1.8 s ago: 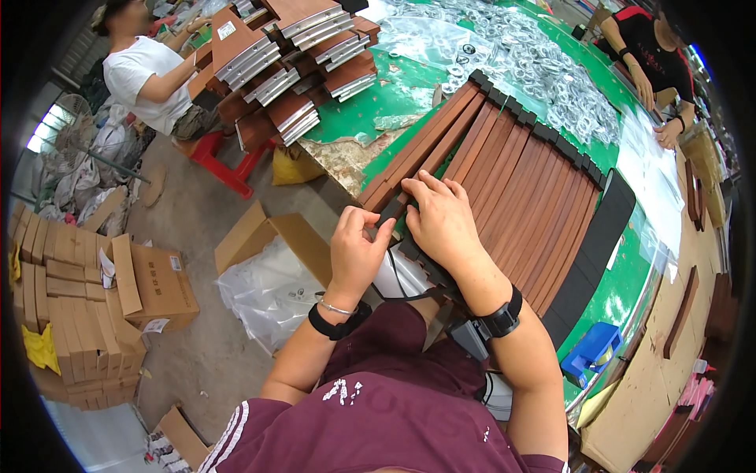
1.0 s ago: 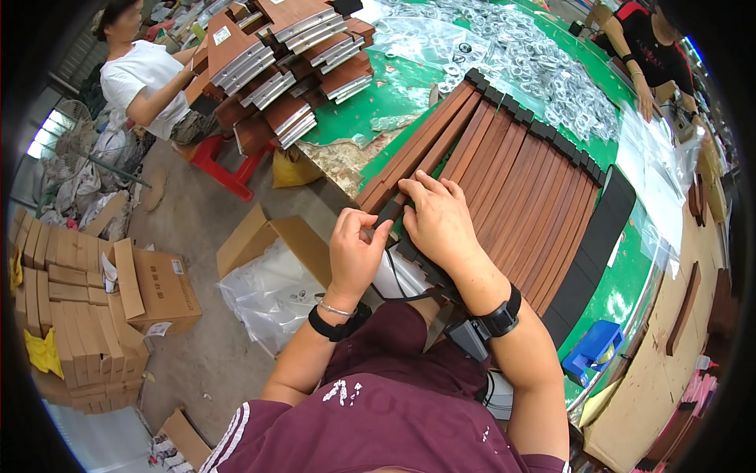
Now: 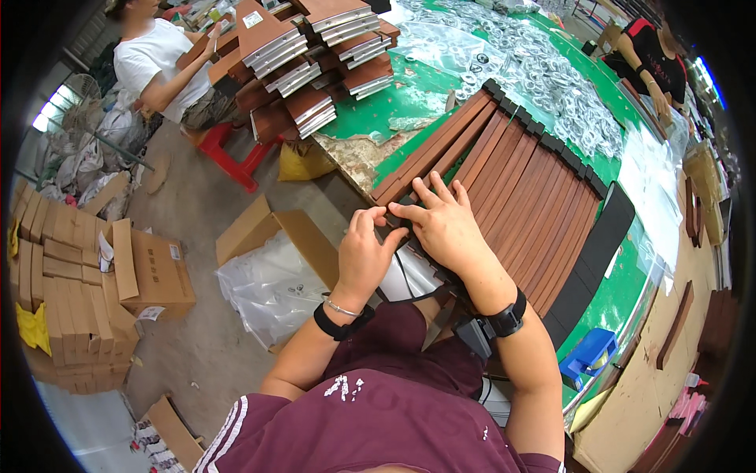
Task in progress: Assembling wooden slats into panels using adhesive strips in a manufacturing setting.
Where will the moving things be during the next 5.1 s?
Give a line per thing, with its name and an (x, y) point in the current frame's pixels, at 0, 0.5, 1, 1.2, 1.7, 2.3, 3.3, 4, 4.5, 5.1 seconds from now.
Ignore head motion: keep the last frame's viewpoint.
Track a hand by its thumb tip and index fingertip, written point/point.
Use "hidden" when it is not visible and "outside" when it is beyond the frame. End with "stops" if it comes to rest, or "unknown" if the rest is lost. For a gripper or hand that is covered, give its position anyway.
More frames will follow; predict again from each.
backing sheet of black adhesive pads: (409, 274) (409, 274) (409, 274) (384, 277) (390, 307) (383, 302) (366, 288) (378, 285) (385, 279) (370, 271)
brown wooden slat: (449, 157) (452, 155) (463, 165) stops
black adhesive pad: (400, 210) (403, 211) (422, 228) (420, 227) stops
black adhesive pad: hidden hidden hidden hidden hidden hidden (398, 233) (379, 229) (395, 210) (402, 207)
left hand: (401, 230)/(383, 219) (399, 222)/(389, 218) (390, 225)/(381, 203) (376, 214)/(366, 196) (386, 277)/(386, 281) (374, 266)/(382, 278) (355, 249)/(347, 253) (381, 243)/(375, 226) (394, 226)/(384, 214) (399, 223)/(385, 215)
right hand: (412, 225)/(395, 206) (416, 220)/(397, 205) (434, 223)/(418, 209) (380, 272)/(387, 228) (406, 277)/(400, 254) (378, 303)/(381, 296) (414, 232)/(421, 224) (393, 231)/(396, 221) (431, 203)/(421, 187) (428, 200)/(427, 189)

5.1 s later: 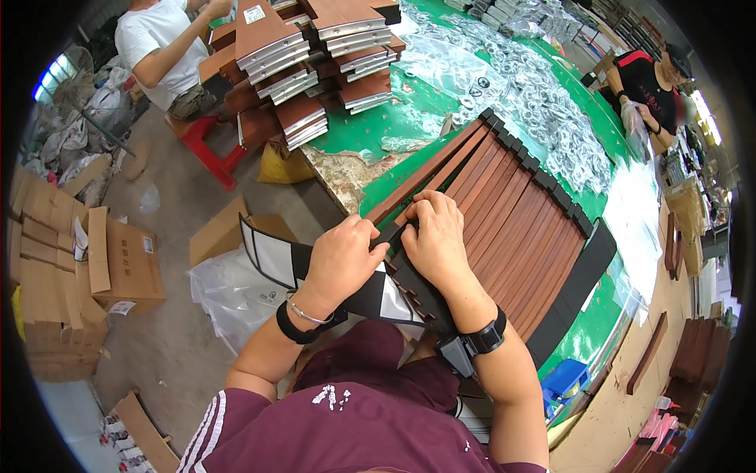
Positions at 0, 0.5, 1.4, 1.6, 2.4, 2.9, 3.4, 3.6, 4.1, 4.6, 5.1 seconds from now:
backing sheet of black adhesive pads: (348, 291) (358, 294) (360, 304) (363, 303) (342, 310) (346, 306) (337, 322) (337, 307) (356, 286) stops
black adhesive pad: hidden hidden hidden hidden hidden hidden (369, 262) (369, 243) (381, 214) stops
left hand: (383, 248)/(370, 239) (384, 247)/(371, 239) (383, 255)/(371, 242) (383, 250)/(373, 243) (356, 249)/(342, 231) (353, 263)/(344, 249) (365, 280)/(357, 254) (364, 258)/(354, 244) (379, 233)/(366, 222) (373, 227)/(363, 218) (375, 226)/(364, 221)

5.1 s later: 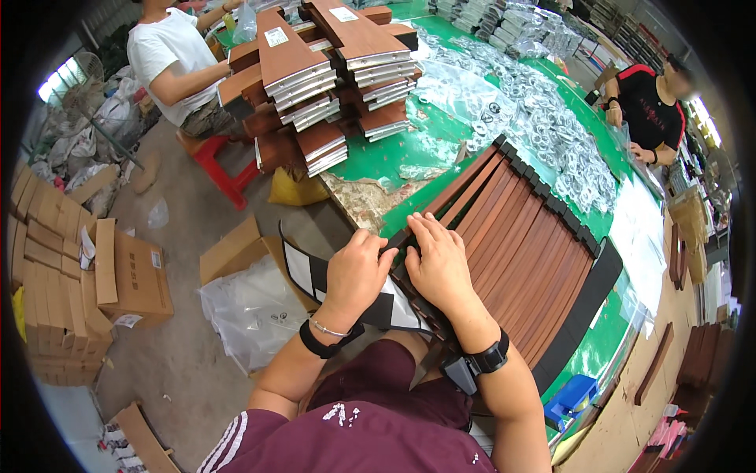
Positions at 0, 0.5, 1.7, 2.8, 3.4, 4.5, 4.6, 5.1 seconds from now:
backing sheet of black adhesive pads: (376, 310) (375, 310) (374, 305) (375, 307) (376, 308) (375, 311) (376, 311) (372, 342)
left hand: (393, 253)/(382, 247) (395, 251)/(385, 246) (393, 248)/(382, 240) (391, 250)/(380, 241) (390, 249)/(383, 242) (391, 252)/(382, 242) (392, 252)/(383, 241) (393, 286)/(386, 275)
right hand: (411, 251)/(413, 220) (412, 248)/(413, 217) (409, 246)/(412, 211) (409, 244)/(413, 213) (407, 245)/(412, 214) (417, 245)/(405, 217) (420, 242)/(410, 212) (444, 250)/(436, 244)

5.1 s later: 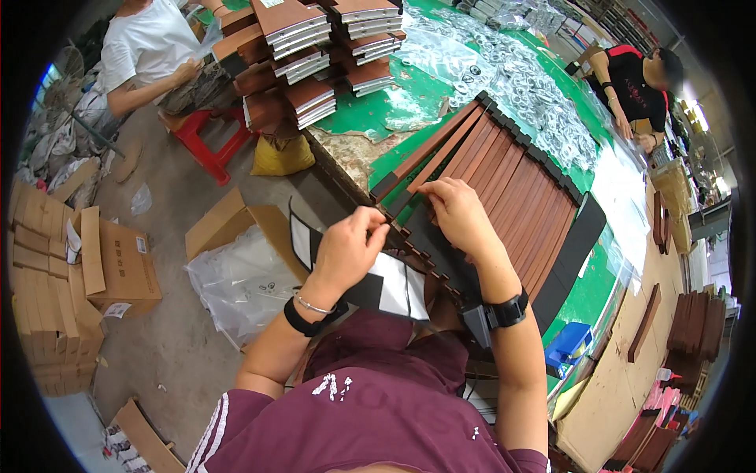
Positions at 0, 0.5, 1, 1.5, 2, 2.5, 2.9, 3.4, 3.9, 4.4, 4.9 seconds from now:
backing sheet of black adhesive pads: (366, 287) (378, 291) (379, 273) (383, 267) (375, 251) (391, 273) stops
black adhesive pad: (415, 215) (416, 214) (400, 204) (395, 206) (382, 199) (390, 211) (390, 211) (388, 211) (390, 210) (385, 215) (387, 216)
left hand: (384, 229)/(377, 219) (406, 229)/(402, 216) (395, 219)/(385, 211) (389, 219)/(377, 216) (378, 196)/(365, 197) (384, 223)/(378, 211) (385, 223)/(377, 213) (384, 222)/(376, 213) (386, 221)/(378, 213) (385, 223)/(378, 212) (386, 228)/(375, 216)
right hand: (432, 194)/(424, 189) (434, 199)/(427, 186) (415, 199)/(414, 191) (411, 201)/(408, 197) (410, 199)/(404, 197) (411, 201)/(403, 198) (410, 200)/(405, 197) (410, 200)/(405, 197) (409, 199)/(405, 197) (403, 210)/(389, 205) (409, 210)/(388, 205)

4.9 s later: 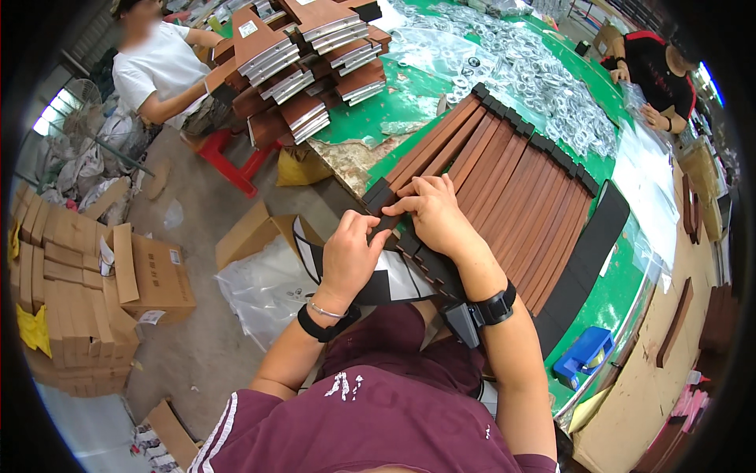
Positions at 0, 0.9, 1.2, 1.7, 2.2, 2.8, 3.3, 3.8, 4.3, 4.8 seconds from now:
backing sheet of black adhesive pads: (376, 284) (361, 310) (413, 317) (640, 359) (612, 358) (618, 372) stops
brown wooden slat with metal end: (565, 255) (565, 255) (565, 255) (565, 255) (565, 255) (565, 258) (609, 249) (547, 101) (530, 117) (531, 133)
row of brown wooden slats: (504, 208) (504, 208) (504, 208) (504, 208) (504, 208) (504, 208) (507, 210) (482, 191) stops
left hand: (386, 234)/(374, 224) (329, 208)/(317, 189) (422, 136)/(414, 106) (594, 203)/(600, 155) (389, 222)/(372, 167) (411, 249)/(404, 198) (457, 307)/(473, 266) (427, 278)/(423, 211) (410, 254)/(399, 199) (410, 249)/(393, 195)
right hand: (411, 215)/(388, 211) (383, 300)/(394, 236) (366, 404)/(418, 275) (617, 297)/(614, 278) (644, 344)/(665, 348) (540, 275)/(543, 267) (617, 273)/(612, 265) (595, 162)/(590, 135) (576, 161)/(567, 140) (562, 178)/(564, 146)

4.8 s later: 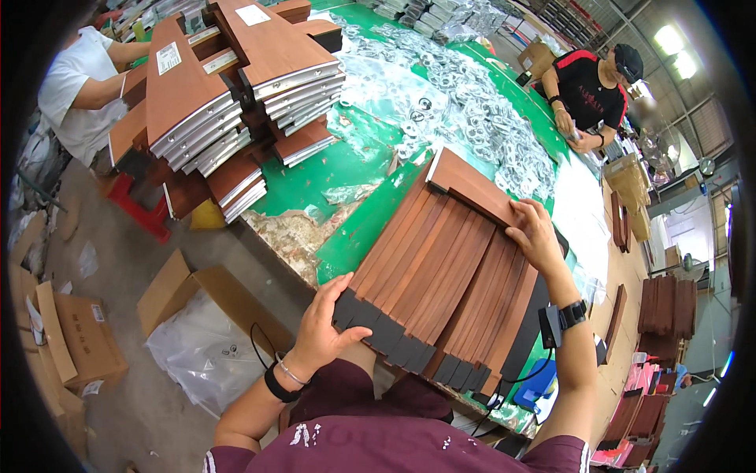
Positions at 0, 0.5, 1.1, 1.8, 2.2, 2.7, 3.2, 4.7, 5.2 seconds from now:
brown wooden slat with metal end: (490, 199) (493, 195) (501, 186) (414, 357) (415, 367) (435, 378) (456, 375) (599, 291) (543, 241)
row of brown wooden slats: (439, 278) (439, 278) (439, 278) (439, 278) (439, 278) (439, 278) (439, 278) (452, 267) (448, 270)
left hand: (375, 335)/(345, 276) (369, 338)/(341, 276) (366, 334)/(329, 269) (371, 334)/(329, 279) (368, 322)/(333, 271) (365, 326)/(327, 277) (346, 322)/(319, 272) (455, 374)/(479, 355) (455, 382)/(478, 361)
right hand: (509, 232)/(513, 201) (502, 225)/(502, 204) (503, 203)/(500, 183) (437, 356)/(434, 333) (420, 357)/(414, 339) (434, 362)/(430, 346) (441, 355)/(440, 338) (572, 290)/(582, 272) (522, 245)/(522, 226)

